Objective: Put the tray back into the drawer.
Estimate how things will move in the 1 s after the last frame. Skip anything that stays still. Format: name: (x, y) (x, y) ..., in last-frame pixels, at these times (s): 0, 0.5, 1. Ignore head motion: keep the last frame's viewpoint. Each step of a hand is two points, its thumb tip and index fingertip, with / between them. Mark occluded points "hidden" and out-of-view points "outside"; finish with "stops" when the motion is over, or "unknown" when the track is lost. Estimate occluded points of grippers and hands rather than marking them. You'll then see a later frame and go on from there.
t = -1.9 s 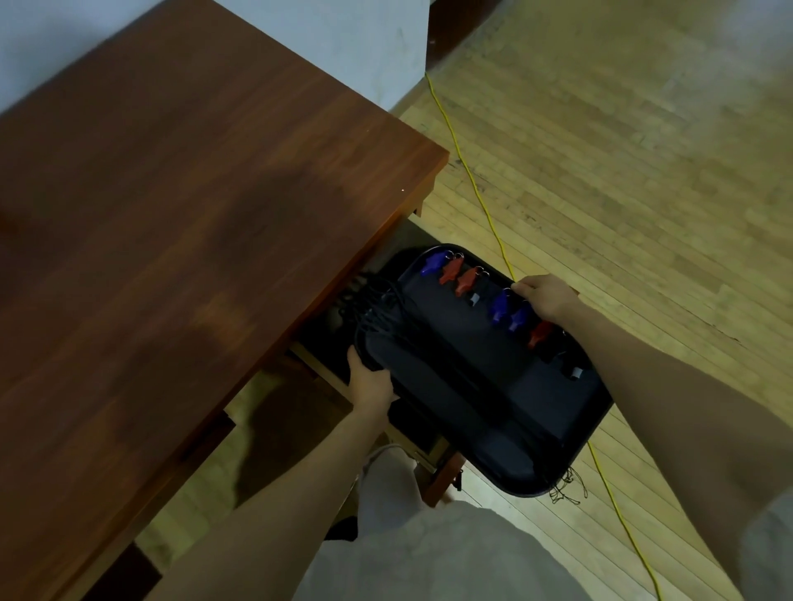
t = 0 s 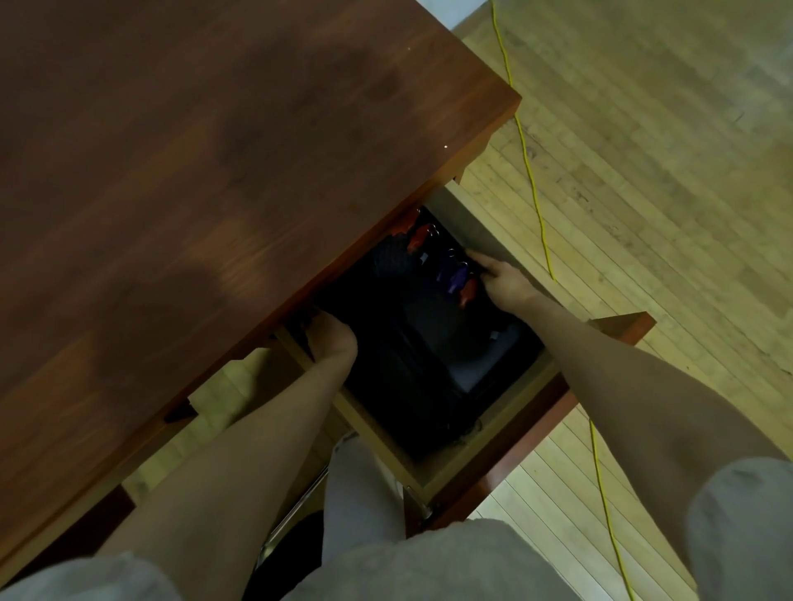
black tray with keys and cables: (421, 325) (416, 325) (405, 332)
left hand: (330, 320)/(311, 311) (349, 324)/(344, 315) (387, 355)/(381, 338)
right hand: (488, 271)/(468, 249) (473, 281)/(461, 257) (468, 307)/(464, 275)

